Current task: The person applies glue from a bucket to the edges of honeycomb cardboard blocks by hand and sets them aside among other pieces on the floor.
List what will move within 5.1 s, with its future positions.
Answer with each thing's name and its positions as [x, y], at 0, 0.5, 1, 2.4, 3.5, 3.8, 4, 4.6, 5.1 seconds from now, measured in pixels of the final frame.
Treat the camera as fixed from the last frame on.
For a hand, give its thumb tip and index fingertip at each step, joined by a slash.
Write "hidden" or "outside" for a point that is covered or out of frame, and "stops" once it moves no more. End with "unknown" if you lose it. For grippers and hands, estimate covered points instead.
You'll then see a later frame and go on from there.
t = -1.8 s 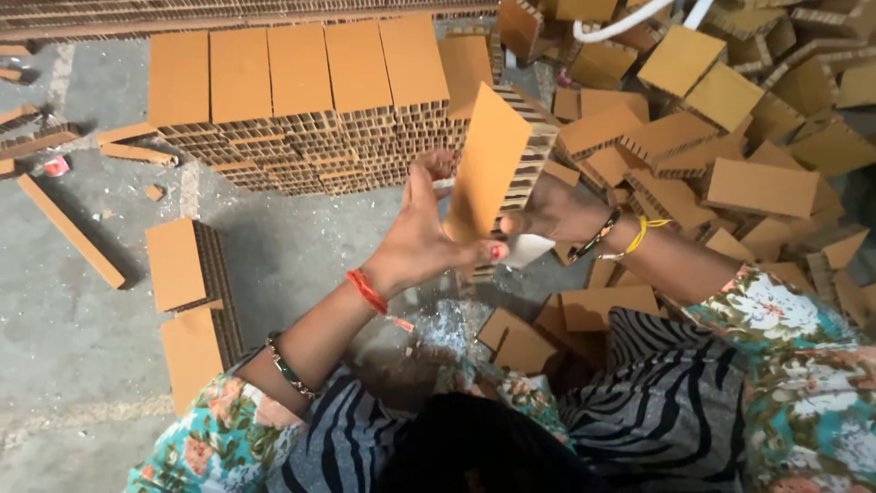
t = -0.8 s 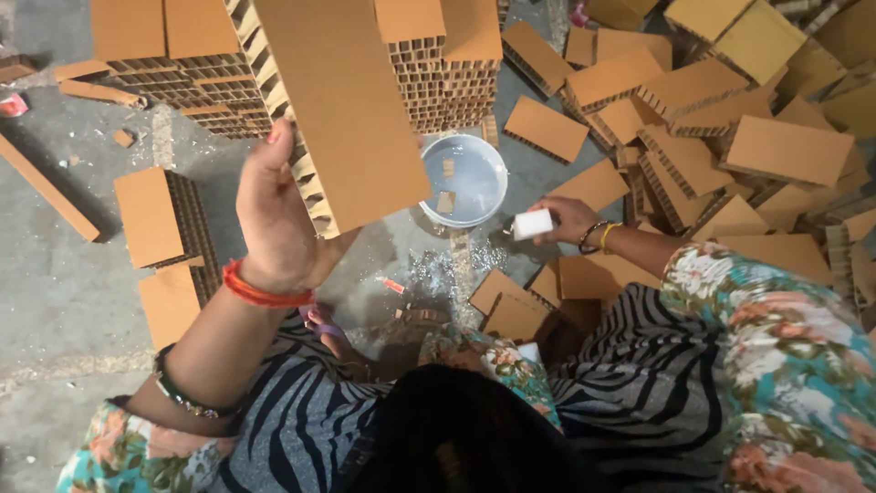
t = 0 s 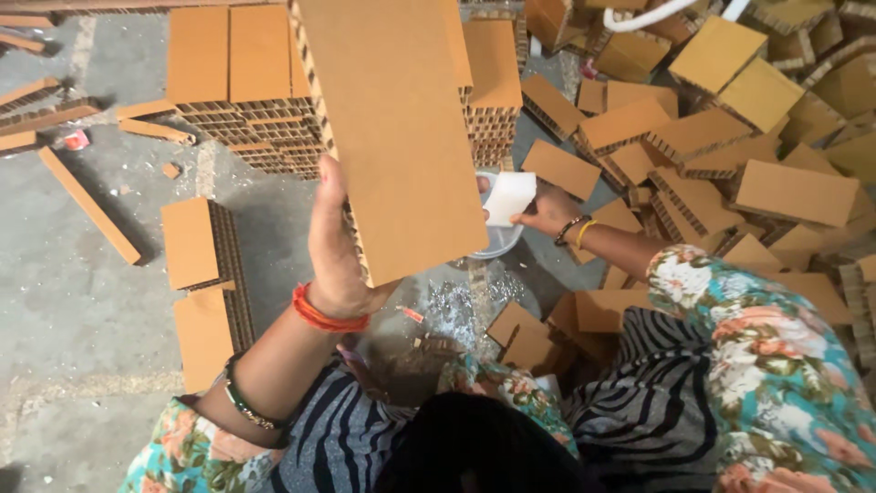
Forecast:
white foam glue applicator: [509, 199] [519, 172] [532, 187] [530, 291] [635, 122] [591, 219] [613, 194] [607, 255] [523, 231]
honeycomb cardboard block: [394, 130] [375, 132] [385, 128] [434, 183] [449, 201] [410, 169] [422, 177] [428, 188] [420, 178]
left hand: [313, 159]/[447, 156] [299, 155]/[415, 145] [339, 143]/[415, 137] [394, 176]/[452, 185] [398, 188]/[452, 202] [354, 160]/[417, 169] [371, 169]/[438, 183] [378, 165]/[433, 182] [386, 168]/[432, 189]
right hand: [513, 220]/[515, 191] [515, 205]/[515, 183] [545, 210]/[547, 175] [509, 305]/[469, 266] [530, 159]/[547, 126] [496, 246]/[499, 204] [511, 202]/[514, 170] [531, 275]/[493, 245] [517, 243]/[508, 222]

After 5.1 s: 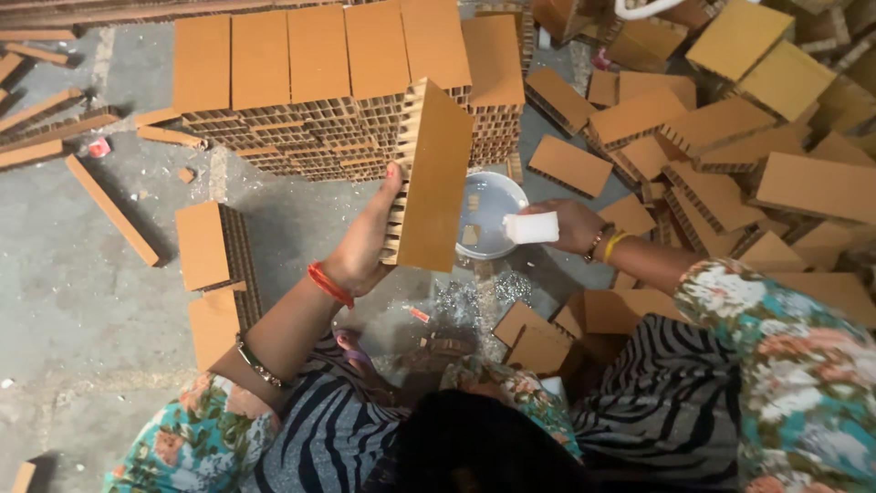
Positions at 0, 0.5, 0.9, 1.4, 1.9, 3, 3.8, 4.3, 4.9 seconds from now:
white foam glue applicator: [531, 227] [542, 257] [539, 272] stops
honeycomb cardboard block: [428, 175] [435, 179] [418, 170] [421, 164] [493, 232] [489, 243] [468, 231] [481, 203] [514, 68]
honeycomb cardboard block: [626, 218] [626, 218] [627, 216] [600, 151] [469, 270] [338, 261] [441, 238] [469, 199] [492, 30]
left hand: [393, 166]/[441, 186] [396, 170]/[443, 182] [378, 166]/[422, 178] [426, 194]/[434, 155] [497, 284]/[492, 191] [509, 302]/[470, 175] [478, 250]/[467, 202] [475, 262]/[455, 248] [469, 403]/[492, 329]
right hand: [530, 240]/[521, 218] [550, 280]/[542, 252] [598, 242]/[582, 219] [586, 166]/[597, 122] [545, 246]/[540, 125] [534, 255]/[537, 144] [514, 255]/[506, 176] [521, 205]/[515, 150] [488, 51]/[519, 16]

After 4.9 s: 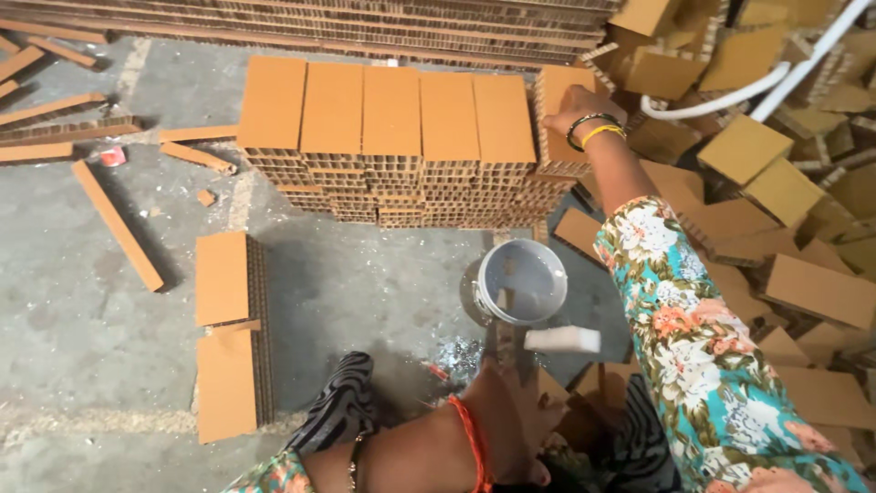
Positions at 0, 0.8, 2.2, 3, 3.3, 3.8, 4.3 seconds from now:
white foam glue applicator: [563, 340] [563, 340] [563, 340] [570, 330] [575, 337] [578, 341] [580, 348]
honeycomb cardboard block: hidden hidden [603, 337] [520, 252] [536, 253] [516, 276] [291, 313]
left hand: [538, 481]/[555, 400] [527, 441]/[538, 372] [588, 365]/[564, 246] [483, 229]/[513, 228] [479, 223]/[529, 226] [454, 249]/[497, 236] [184, 324]/[256, 278]
right hand: [544, 122]/[573, 95] [606, 185]/[606, 171] [628, 337]/[618, 232] [595, 346]/[573, 331] [585, 354]/[572, 316] [589, 351]/[577, 330] [592, 360]/[578, 338]

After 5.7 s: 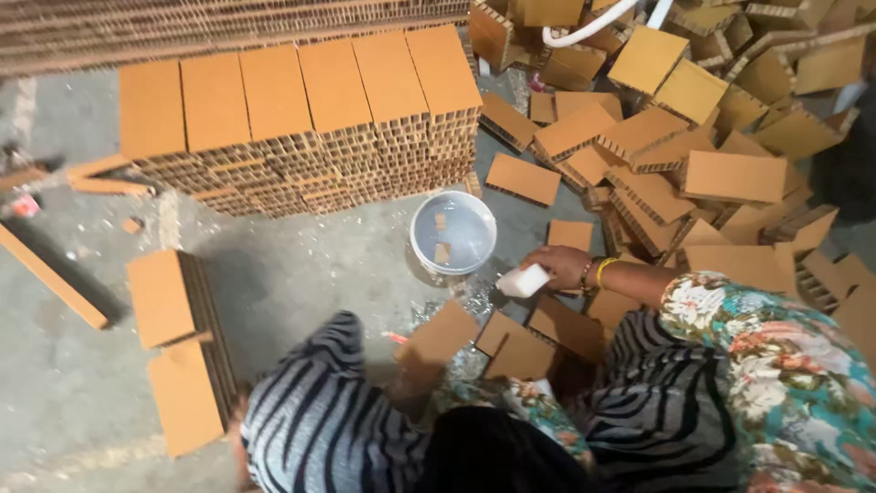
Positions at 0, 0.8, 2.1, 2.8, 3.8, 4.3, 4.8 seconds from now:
white foam glue applicator: [523, 281] hidden [554, 283] [554, 283] [526, 269] [473, 212] [465, 217]
honeycomb cardboard block: [437, 342] [437, 342] [437, 342] [437, 342] [446, 331] [306, 172] [290, 129]
left hand: [244, 403]/[238, 395] [322, 286]/[326, 276] [487, 439]/[496, 422] [440, 466]/[450, 441] [450, 356]/[439, 311] [135, 250]/[263, 130] [193, 123]/[294, 90]
right hand: [541, 286]/[521, 269] [496, 298]/[462, 230] [535, 472]/[519, 470] [524, 294]/[515, 286] [540, 278]/[525, 253] [483, 225]/[488, 190] [475, 239]/[473, 209]

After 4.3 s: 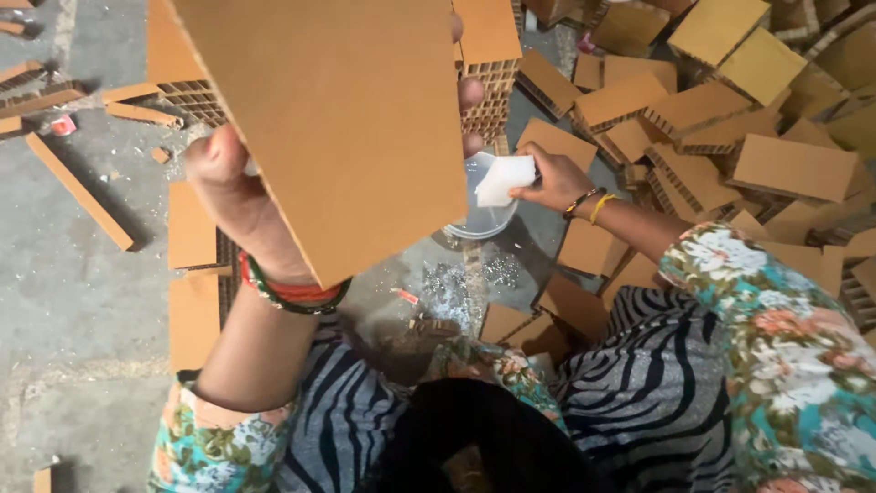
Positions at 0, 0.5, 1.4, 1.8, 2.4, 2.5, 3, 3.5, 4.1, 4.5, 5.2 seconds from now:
white foam glue applicator: [504, 179] [494, 184] [524, 179] [617, 77] [619, 153] [605, 194] [581, 290] [620, 250] [691, 105] [575, 205] [580, 155]
honeycomb cardboard block: [335, 116] [318, 70] [392, 68] [428, 92] [493, 123] [488, 119] [459, 131] [491, 142] [472, 156] [415, 92] [434, 106]
left hand: [156, 180]/[293, 63] [222, 52]/[329, 25] [333, 30]/[406, 28] [385, 85]/[436, 94] [452, 125]/[500, 137] [442, 120]/[500, 139] [405, 119]/[465, 128] [441, 137]/[496, 165] [429, 137]/[484, 157] [356, 80]/[423, 88] [395, 101]/[450, 101]
right hand: [511, 194]/[522, 157] [502, 208]/[503, 176] [544, 197]/[546, 154] [558, 136]/[563, 109] [528, 178]/[539, 147] [514, 212]/[524, 178] [551, 274]/[514, 246] [616, 258]/[586, 206] [574, 121]/[596, 91] [499, 224]/[507, 195] [498, 195]/[500, 167]

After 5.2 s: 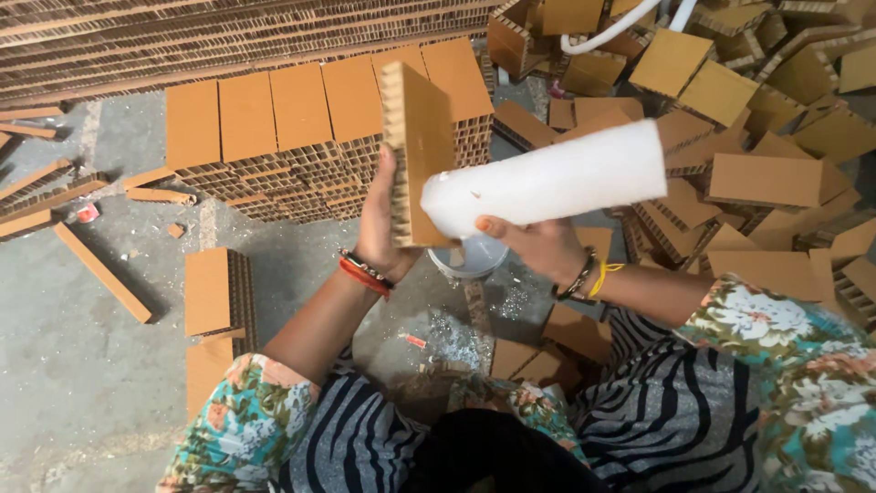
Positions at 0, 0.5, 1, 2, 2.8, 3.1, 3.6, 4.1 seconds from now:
white foam glue applicator: [545, 181] [497, 237] [536, 242] [505, 284] [505, 284] hidden hidden hidden
honeycomb cardboard block: [418, 153] [338, 137] [364, 161] [387, 181] [427, 172] [484, 193] [472, 215] [465, 216]
honeycomb cardboard block: [576, 265] [576, 265] [576, 265] [580, 255] [412, 171] [487, 197] [460, 206] [459, 208]
left hand: [383, 152]/[431, 148] [307, 144]/[345, 132] [336, 175]/[358, 147] [357, 177]/[396, 182] [418, 167]/[467, 159] [503, 229]/[466, 137] [492, 252]/[451, 138] [487, 251]/[441, 147]
right hand: [483, 225]/[482, 201] [484, 231]/[479, 224] [525, 259]/[502, 247] [551, 290]/[550, 261] [490, 307]/[471, 232] [526, 246]/[540, 148] [521, 273]/[519, 170] [511, 278]/[503, 173]

